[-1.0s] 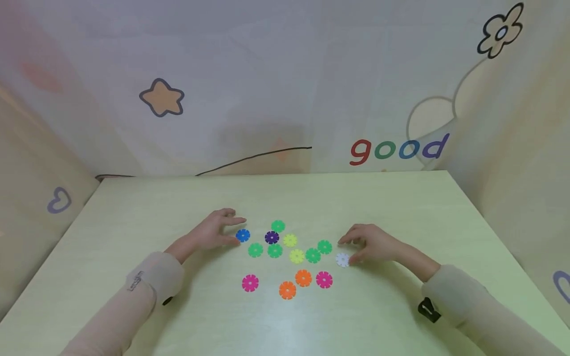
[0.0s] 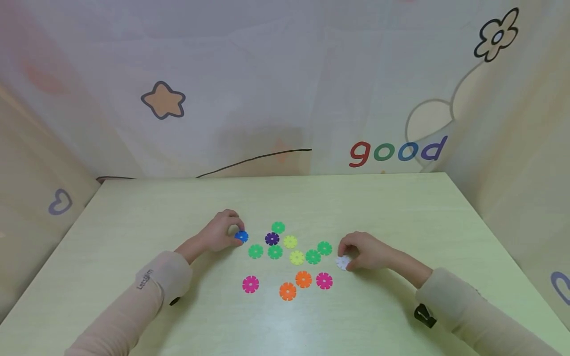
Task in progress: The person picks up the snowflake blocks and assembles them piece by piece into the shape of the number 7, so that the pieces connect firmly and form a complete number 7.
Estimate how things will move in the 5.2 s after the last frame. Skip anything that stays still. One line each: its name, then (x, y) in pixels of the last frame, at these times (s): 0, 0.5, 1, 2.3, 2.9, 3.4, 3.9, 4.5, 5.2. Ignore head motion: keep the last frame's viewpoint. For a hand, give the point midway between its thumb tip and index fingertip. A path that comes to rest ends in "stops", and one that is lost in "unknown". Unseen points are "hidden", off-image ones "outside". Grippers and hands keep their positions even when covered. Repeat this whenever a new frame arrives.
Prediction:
blue snowflake block: (241, 236) (241, 237) (245, 236) (261, 239) (276, 242) (286, 243) (287, 242) (286, 245) (287, 248)
white snowflake block: (344, 262) (342, 262) (342, 262) (334, 245) (314, 241) (306, 239) (304, 238) (303, 242) (300, 246)
left hand: (250, 234) (250, 235) (254, 233) (266, 235) (282, 235) (291, 236) (292, 235) (292, 239) (293, 242)
right hand: (343, 257) (343, 257) (342, 257) (335, 247) (314, 243) (306, 241) (303, 241) (303, 245) (300, 248)

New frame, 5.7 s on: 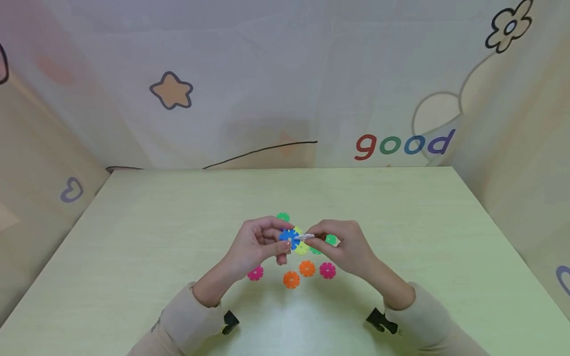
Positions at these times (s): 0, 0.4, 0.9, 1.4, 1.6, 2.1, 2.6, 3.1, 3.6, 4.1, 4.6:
blue snowflake block: (289, 238) (288, 240) (282, 238) (280, 242) (278, 243) (278, 245) (278, 247) (279, 248) (278, 244) stops
white snowflake block: (304, 236) (303, 238) (298, 241) (297, 245) (295, 246) (294, 247) (294, 250) (293, 253) (294, 247) stops
left hand: (295, 233) (294, 233) (296, 237) (293, 241) (293, 243) (291, 244) (292, 245) (290, 248) (289, 243) stops
right hand: (306, 238) (310, 238) (309, 239) (326, 240) (328, 238) (329, 235) (332, 238) (333, 240) (334, 235) (335, 235) (326, 239)

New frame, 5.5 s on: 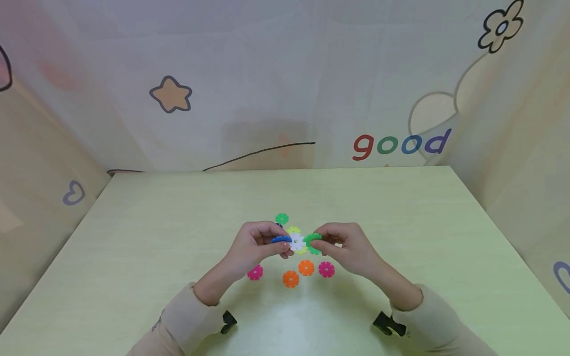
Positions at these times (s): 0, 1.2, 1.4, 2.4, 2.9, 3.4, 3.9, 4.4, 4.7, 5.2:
blue snowflake block: (281, 239) (279, 241) (280, 240) (277, 236) (277, 238) (271, 240) (262, 238) stops
white snowflake block: (297, 242) (294, 245) (295, 244) (293, 238) (291, 238) (286, 237) (276, 237) stops
green snowflake block: (313, 238) (309, 244) (308, 243) (306, 237) (304, 240) (302, 243) (292, 240) (289, 239) stops

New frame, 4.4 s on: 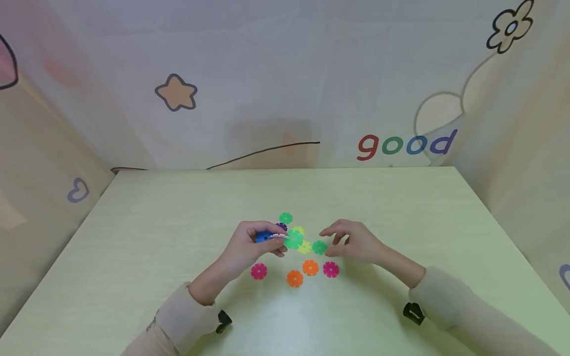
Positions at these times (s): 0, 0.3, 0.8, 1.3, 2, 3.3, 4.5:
green snowflake block: (319, 247) (319, 247) (319, 247) (322, 247) (329, 249) (330, 237) (322, 239)

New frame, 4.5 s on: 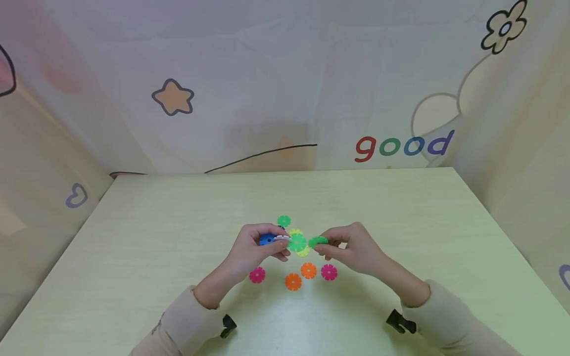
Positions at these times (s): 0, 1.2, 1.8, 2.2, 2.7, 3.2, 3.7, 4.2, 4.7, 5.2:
blue snowflake block: (267, 239) (267, 241) (266, 240) (265, 238) (263, 240) (264, 240) (258, 241) (243, 242) stops
green snowflake block: (297, 242) (297, 246) (297, 245) (296, 243) (294, 243) (292, 242) (285, 245) (270, 242) stops
green snowflake block: (318, 241) (312, 245) (310, 244) (309, 243) (306, 242) (305, 242) (299, 243) (283, 241) stops
left hand: (292, 237) (293, 240) (294, 240) (293, 239) (292, 236) (294, 236) (286, 239) (272, 239) stops
right hand: (316, 245) (311, 249) (310, 248) (309, 247) (313, 241) (313, 241) (308, 239) (326, 249) (329, 263) (330, 266)

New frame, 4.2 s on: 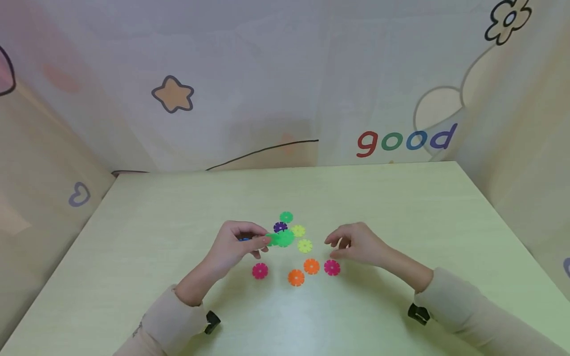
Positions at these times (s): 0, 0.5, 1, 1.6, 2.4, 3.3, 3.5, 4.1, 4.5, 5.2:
blue snowflake block: (245, 239) (240, 238) (242, 238) (247, 238) (250, 235) (257, 234) stops
green snowflake block: (273, 238) (269, 237) (271, 237) (275, 238) (280, 236) (286, 234) stops
green snowflake block: (285, 237) (282, 238) (283, 238) (287, 238) (292, 236) (300, 235) (300, 235) (297, 236) stops
pink snowflake block: (332, 267) (332, 267) (333, 268) (333, 256) (328, 234) (319, 232) (318, 233) (314, 235) stops
left hand: (274, 235) (271, 234) (271, 234) (275, 235) (280, 233) (286, 231) stops
right hand: (328, 245) (332, 259) (333, 263) (331, 257) (324, 236) (316, 231) (315, 233) (312, 236) stops

